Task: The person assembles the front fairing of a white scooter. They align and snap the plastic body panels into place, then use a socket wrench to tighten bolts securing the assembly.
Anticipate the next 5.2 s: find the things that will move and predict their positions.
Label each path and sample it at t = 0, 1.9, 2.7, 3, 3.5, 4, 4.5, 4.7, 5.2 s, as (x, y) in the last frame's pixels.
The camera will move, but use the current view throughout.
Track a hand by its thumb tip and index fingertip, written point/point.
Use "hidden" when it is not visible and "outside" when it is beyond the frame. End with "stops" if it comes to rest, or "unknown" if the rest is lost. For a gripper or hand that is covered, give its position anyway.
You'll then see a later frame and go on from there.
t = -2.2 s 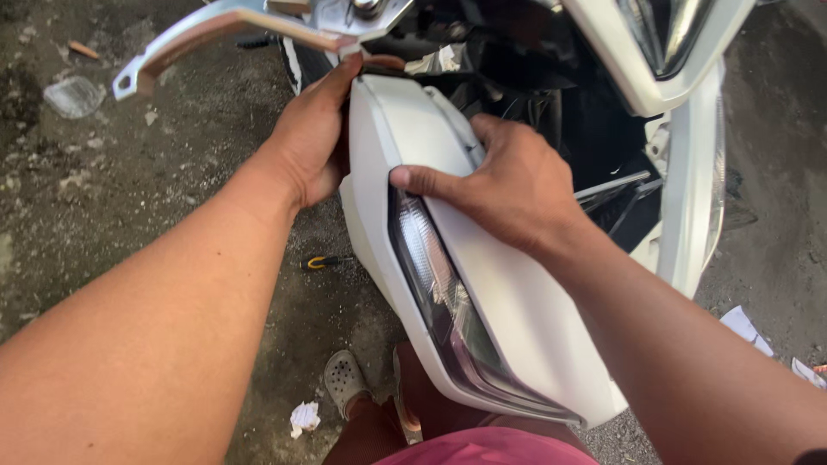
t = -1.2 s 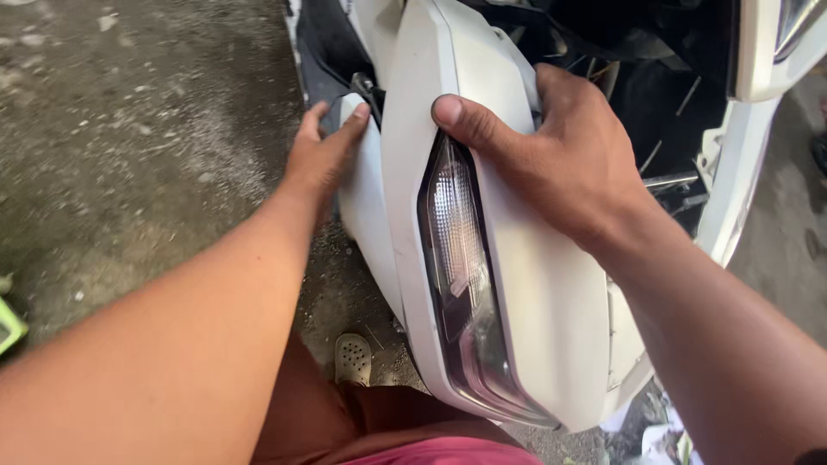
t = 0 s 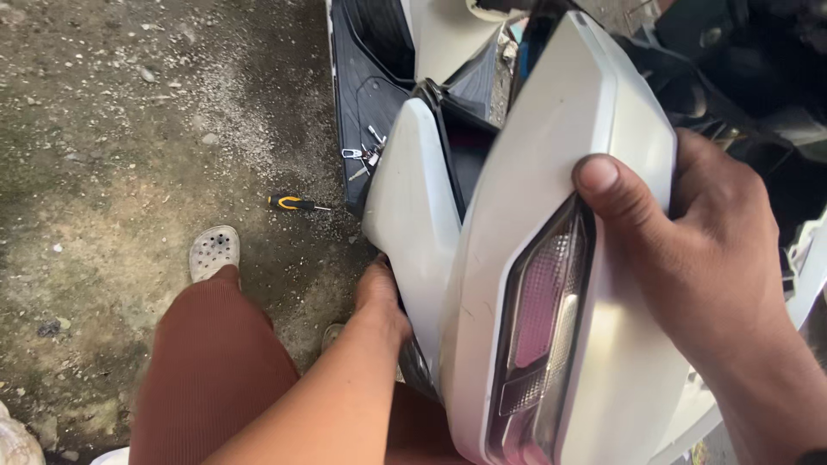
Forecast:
white front fairing with headlights: (581, 297) (576, 339) (598, 288) (580, 339) (525, 412) (528, 430) (526, 388) (517, 267) (494, 185)
left hand: (377, 246)/(410, 248) (400, 271)/(437, 261) (480, 369)/(436, 302) (484, 365)/(451, 308) (483, 404)/(456, 354) (493, 386)/(506, 354) (390, 250)/(368, 210) (367, 203)/(348, 151) (360, 150)/(329, 106)
right hand: (585, 164)/(618, 176) (645, 310)/(675, 261) (552, 456)/outside (520, 434)/(532, 425) outside/(558, 401) (553, 456)/(581, 427) (566, 416)/(574, 388) (544, 401)/(552, 370) (521, 374)/(542, 334)

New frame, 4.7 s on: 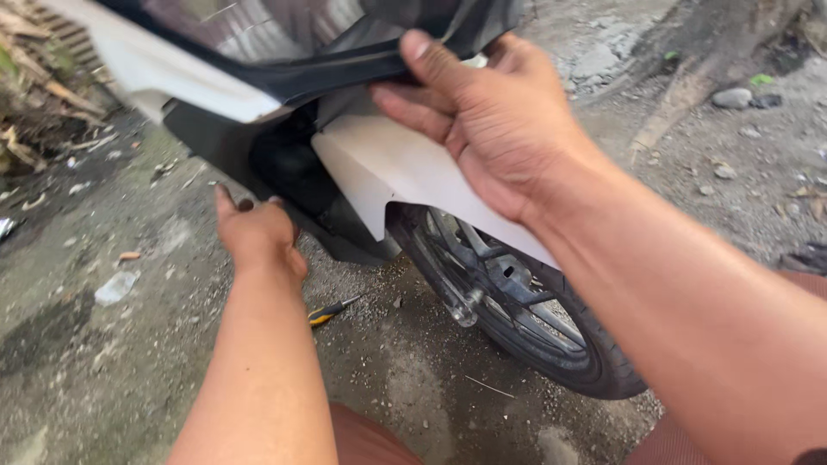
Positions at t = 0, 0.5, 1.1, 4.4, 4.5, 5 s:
white front fairing with headlights: (291, 45) (289, 70) (328, 71) (246, 88) (264, 77) (263, 52)
left hand: (279, 208)/(226, 182) (310, 217)/(276, 216) (318, 203)/(281, 175) (277, 173)/(310, 185) (280, 167)/(314, 182) (278, 162)/(316, 166)
right hand: (418, 36)/(425, 32) (370, 66)/(394, 43) (397, 59)/(427, 41) unknown

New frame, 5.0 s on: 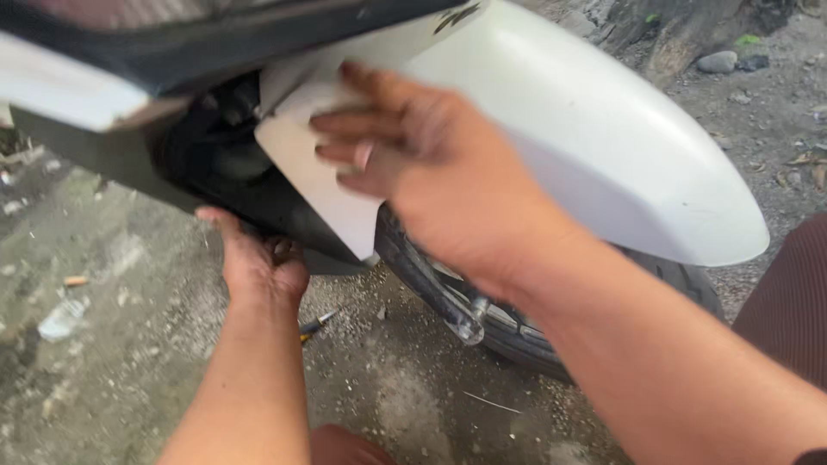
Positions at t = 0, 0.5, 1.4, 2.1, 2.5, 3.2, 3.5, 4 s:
white front fairing with headlights: (142, 65) (116, 89) (141, 181) (36, 184) (63, 181) (154, 130) (148, 110) (168, 137)
left hand: (197, 207)/(254, 198) (197, 218)/(232, 226) (225, 251)/(182, 249) (155, 246)/(114, 254) (153, 218)/(143, 247) (164, 171)/(156, 169) (178, 166)/(156, 158) (252, 210)/(227, 201)
right hand: (346, 150)/(325, 54) (356, 286)/(309, 244) (250, 264)/(259, 255) (205, 270)/(217, 239) (169, 240)/(179, 216) (119, 169)/(146, 146) (144, 149)/(154, 120) (192, 194)/(180, 154)

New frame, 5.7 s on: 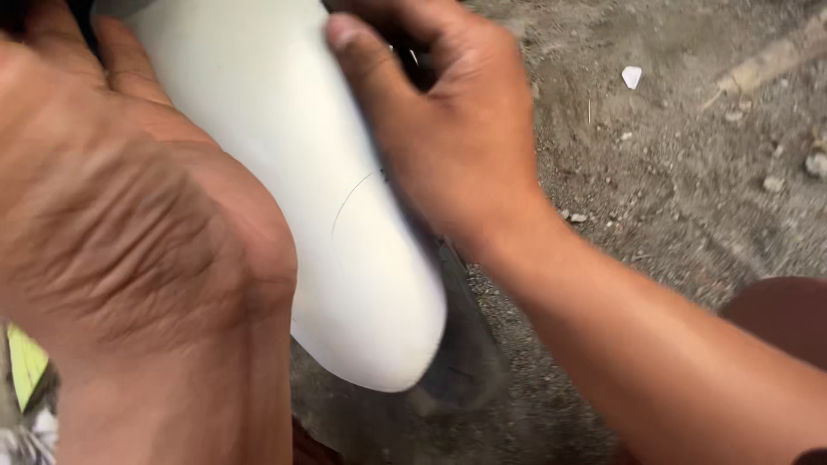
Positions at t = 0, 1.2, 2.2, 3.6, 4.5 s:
right hand: (365, 43)/(358, 34) outside unknown

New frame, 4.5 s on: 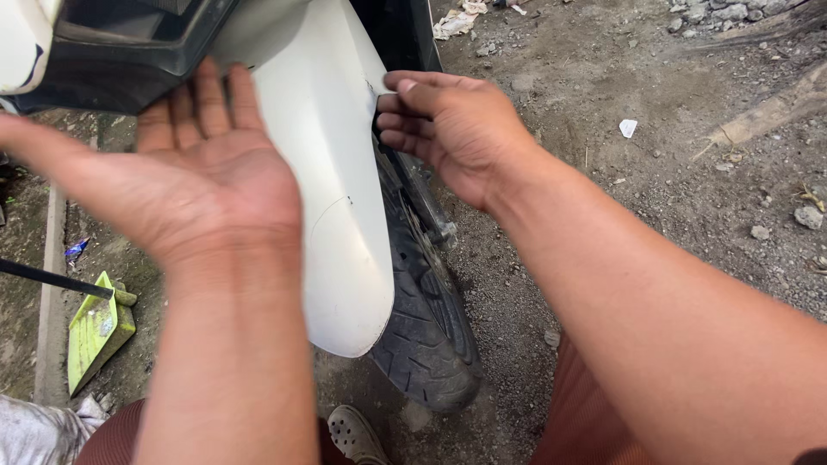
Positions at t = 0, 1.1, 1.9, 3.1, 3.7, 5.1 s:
white front fairing with headlights: (103, 45) (143, 84) outside outside outside outside
left hand: outside/(139, 75) (12, 130)/(135, 117) outside/(144, 230) outside outside outside
right hand: (403, 82)/(389, 79) outside outside/(401, 21) (542, 26)/(528, 85) outside outside

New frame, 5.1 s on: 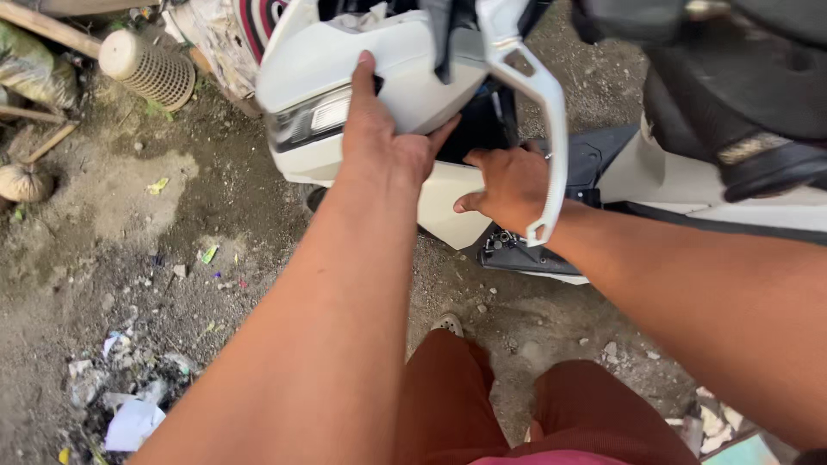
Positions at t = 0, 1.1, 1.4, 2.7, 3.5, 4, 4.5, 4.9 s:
white front fairing with headlights: (375, 90) (363, 55) (374, 43) (413, 58) (422, 56) (412, 59) (419, 23) (397, 34)
scooter handlebar with cowl: (737, 65) outside outside outside outside outside hidden hidden
left hand: (358, 53)/(388, 67) (383, 67)/(396, 93) (364, 36)/(397, 92) (395, 52)/(421, 74) (401, 21)/(418, 66) (388, 30)/(412, 72) (360, 14)/(390, 45) (360, 11)/(390, 54)
right hand: (454, 209)/(470, 161) outside outside (562, 102)/outside (548, 84)/outside (551, 67)/outside (521, 6)/(489, 26) (471, 156)/(459, 116)

